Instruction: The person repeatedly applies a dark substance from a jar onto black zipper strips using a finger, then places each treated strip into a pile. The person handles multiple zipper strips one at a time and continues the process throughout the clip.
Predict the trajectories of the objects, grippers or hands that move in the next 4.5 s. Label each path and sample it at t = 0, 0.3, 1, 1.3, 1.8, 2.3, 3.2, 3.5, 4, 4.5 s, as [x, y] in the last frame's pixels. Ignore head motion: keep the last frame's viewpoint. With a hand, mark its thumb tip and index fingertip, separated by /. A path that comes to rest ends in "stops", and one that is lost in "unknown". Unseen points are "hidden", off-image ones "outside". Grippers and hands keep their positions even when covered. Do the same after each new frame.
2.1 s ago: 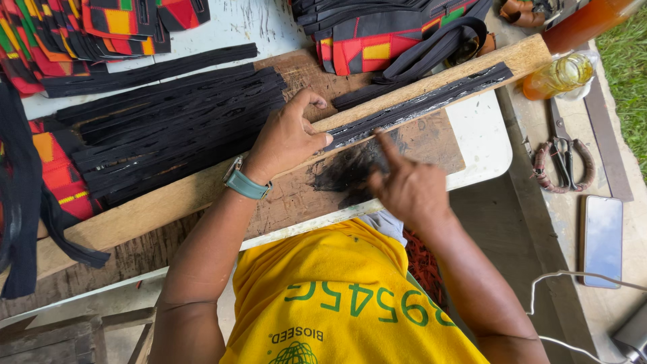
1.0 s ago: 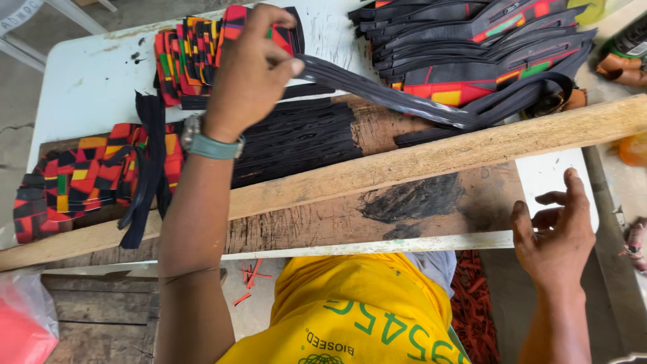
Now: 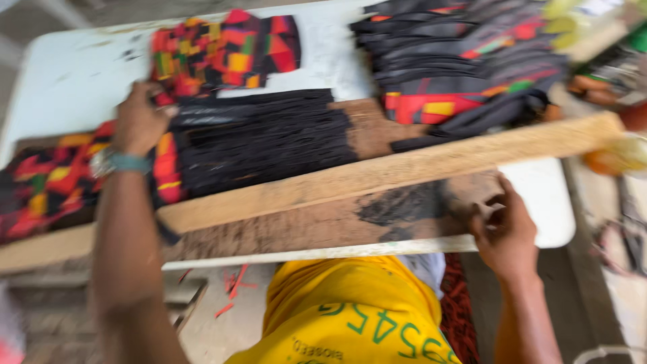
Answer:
black zipper strip: hidden hidden [576, 116] [549, 111] [499, 176] [497, 198] [472, 184] [466, 182] [465, 186] [478, 182]
left hand: [175, 109]/[156, 90] [348, 104]/[337, 88] [557, 105]/[554, 105] [544, 91]/[543, 92] [480, 173]/[484, 166] [484, 206]/[480, 206] [467, 191]/[465, 192] [463, 190]/[462, 189] [460, 194]/[455, 191] [444, 204]/[447, 198]
right hand: [476, 210]/[500, 175] [485, 217]/[511, 183] [536, 175]/[635, 132] [546, 175]/[584, 122] [514, 199]/[567, 149] [577, 180]/outside [486, 186]/[559, 142] [490, 196]/[546, 150] [477, 197]/[536, 149] [512, 168]/[580, 135]

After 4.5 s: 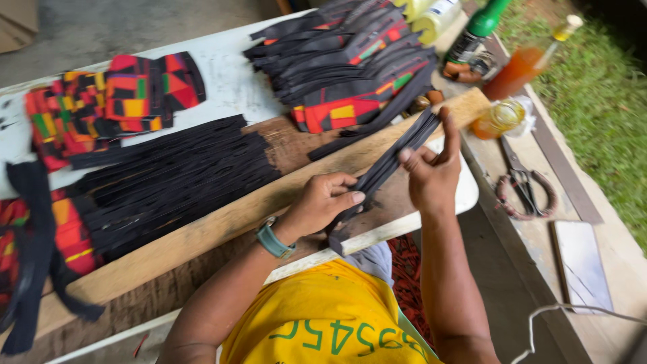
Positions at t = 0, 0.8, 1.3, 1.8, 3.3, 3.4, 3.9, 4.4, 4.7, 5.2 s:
black zipper strip: [382, 170] [388, 156] [388, 158] [390, 155] [374, 160] [372, 161] [367, 164] [368, 166] [381, 155] [363, 167]
left hand: [358, 197]/[361, 191] [353, 176]/[345, 175] [350, 174]/[346, 171] [347, 174]/[342, 148] [308, 197]/[306, 193] [304, 197]/[304, 191] [303, 199]/[299, 194] [304, 199]/[300, 192] [303, 198]/[299, 191] [301, 198]/[296, 187]
right hand: [403, 151]/[449, 110] [422, 179]/[435, 129] [551, 155]/[556, 114] [548, 150]/[509, 132] [388, 217]/[378, 169] [372, 223]/[358, 173] [343, 232]/[342, 188] [342, 207]/[328, 187] [339, 175]/[326, 151] [388, 142]/[382, 113]

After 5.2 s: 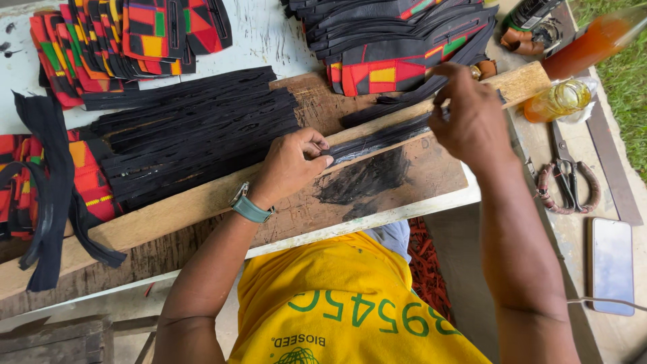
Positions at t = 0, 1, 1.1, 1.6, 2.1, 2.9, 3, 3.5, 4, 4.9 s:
black zipper strip: [402, 131] [402, 128] [396, 132] [421, 119] [401, 128] [152, 130] [111, 130] outside outside hidden
left hand: [330, 161]/[324, 148] [329, 158]/[321, 135] [329, 158]/[322, 133] [328, 156]/[318, 135] [321, 144]/[308, 126] unknown
right hand: [435, 105]/[437, 70] [432, 125]/[443, 83] [406, 137]/[406, 98] [364, 134]/[335, 116] [427, 132]/[443, 83] [443, 156]/[472, 124] [440, 156]/[467, 125] [423, 157]/[446, 129] [432, 171]/[451, 133] [490, 124]/[600, 78]

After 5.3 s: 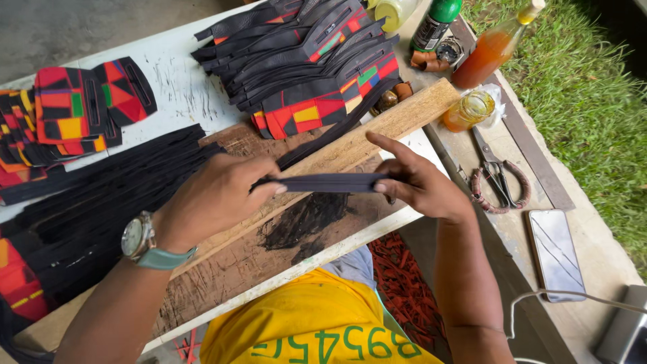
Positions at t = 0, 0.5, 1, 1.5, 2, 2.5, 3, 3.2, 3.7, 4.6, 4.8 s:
black zipper strip: [332, 183] [334, 169] [343, 161] [352, 159] [349, 159] [347, 161] [347, 162] [344, 163] [350, 164] [345, 159] [343, 159]
left hand: [283, 186]/[277, 176] [263, 209]/[262, 202] [279, 196]/[266, 182] [280, 203]/[265, 180] [275, 203]/[269, 181] [275, 204]/[267, 182] [274, 205]/[264, 185] [272, 207]/[263, 186] [276, 204]/[268, 187] [272, 205]/[262, 185] [271, 205]/[258, 186]
right hand: [373, 189]/[365, 136] [415, 130]/[438, 92] [430, 120]/[449, 77] [515, 135]/[480, 112] [537, 143]/[510, 117] [421, 180]/[427, 117] [407, 199]/[394, 143] [412, 185]/[410, 144] [528, 140]/[502, 106] [418, 198]/[415, 131] [385, 211]/[372, 150]

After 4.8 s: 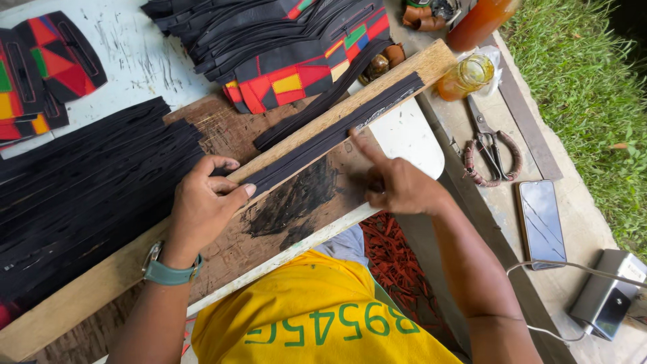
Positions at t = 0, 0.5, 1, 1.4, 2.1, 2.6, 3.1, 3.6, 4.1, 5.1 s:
black zipper strip: [332, 135] [329, 136] [335, 142] [341, 141] [333, 136] [327, 140] [327, 146] [327, 140] [274, 129] [350, 122]
left hand: [251, 188]/[236, 167] [252, 189]/[235, 166] [255, 191]/[242, 166] [259, 192]/[247, 168] [255, 190]/[238, 163] [251, 190]/[233, 166] [253, 191]/[235, 166] [252, 188]/[234, 159] [280, 171]/[200, 76] [275, 163]/[266, 115]
right hand: [376, 191]/[363, 124] [360, 191]/[347, 133] [481, 115]/[489, 90] [499, 118]/[474, 87] [366, 214]/[359, 138] [324, 222]/[316, 159] [307, 228]/[300, 171] [302, 212]/[285, 176] [281, 121]/outside [512, 98]/[511, 55]

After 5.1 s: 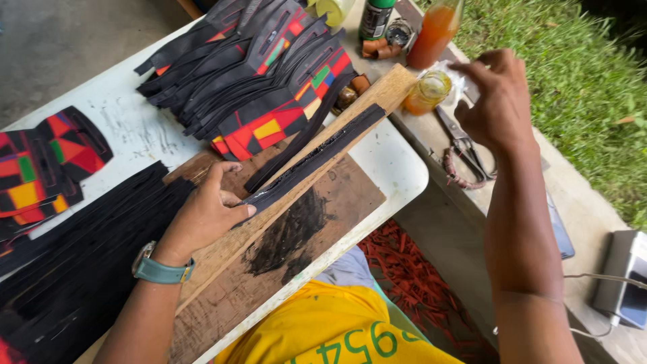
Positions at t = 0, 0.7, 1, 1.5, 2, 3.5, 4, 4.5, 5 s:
black zipper strip: [315, 159] [310, 162] [315, 167] [317, 167] [311, 169] [311, 171] [313, 171] [305, 168] [298, 177]
left hand: [252, 209]/[239, 168] [252, 219]/[232, 181] [256, 219]/[240, 183] [256, 224]/[239, 187] [247, 229]/[226, 194] [242, 235]/[222, 202] [244, 231]/[224, 202] [238, 231]/[216, 206] [234, 232]/[209, 207]
right hand: [458, 108]/[444, 73] [472, 118]/[443, 98] [443, 166]/[439, 94] [388, 186]/[375, 122] [365, 206]/[340, 161] [433, 123]/[418, 96] [468, 117]/[435, 101] [354, 240]/[335, 171] [314, 249]/[295, 190]

